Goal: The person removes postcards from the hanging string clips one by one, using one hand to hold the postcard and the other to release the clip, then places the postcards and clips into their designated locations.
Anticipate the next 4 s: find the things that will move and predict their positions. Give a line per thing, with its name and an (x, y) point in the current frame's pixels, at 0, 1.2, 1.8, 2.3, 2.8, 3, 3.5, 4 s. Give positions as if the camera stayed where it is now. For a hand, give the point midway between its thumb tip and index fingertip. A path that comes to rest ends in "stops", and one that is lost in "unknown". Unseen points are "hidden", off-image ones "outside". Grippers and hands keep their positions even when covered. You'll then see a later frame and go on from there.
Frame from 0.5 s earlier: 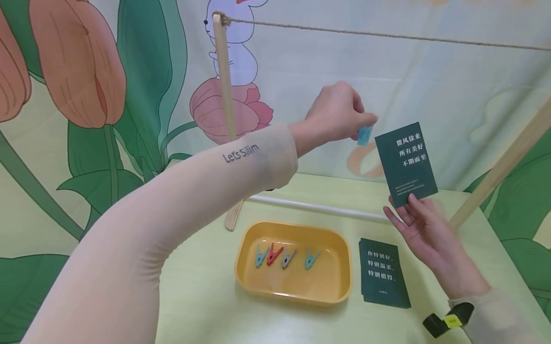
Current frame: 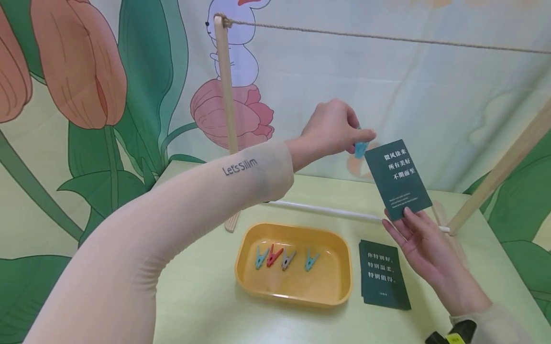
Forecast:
dark green postcard: (398, 179) (388, 232) (388, 252) (388, 264) (388, 267) (389, 268) (386, 271) hidden
light blue clothespin: (360, 149) (346, 205) (338, 241) (329, 254) (325, 261) (326, 263) (322, 266) hidden
left hand: (349, 144) (338, 195) (330, 230) (319, 241) (317, 245) (318, 247) (313, 249) unknown
right hand: (382, 200) (369, 240) (368, 257) (367, 267) (367, 270) (368, 270) (372, 275) unknown

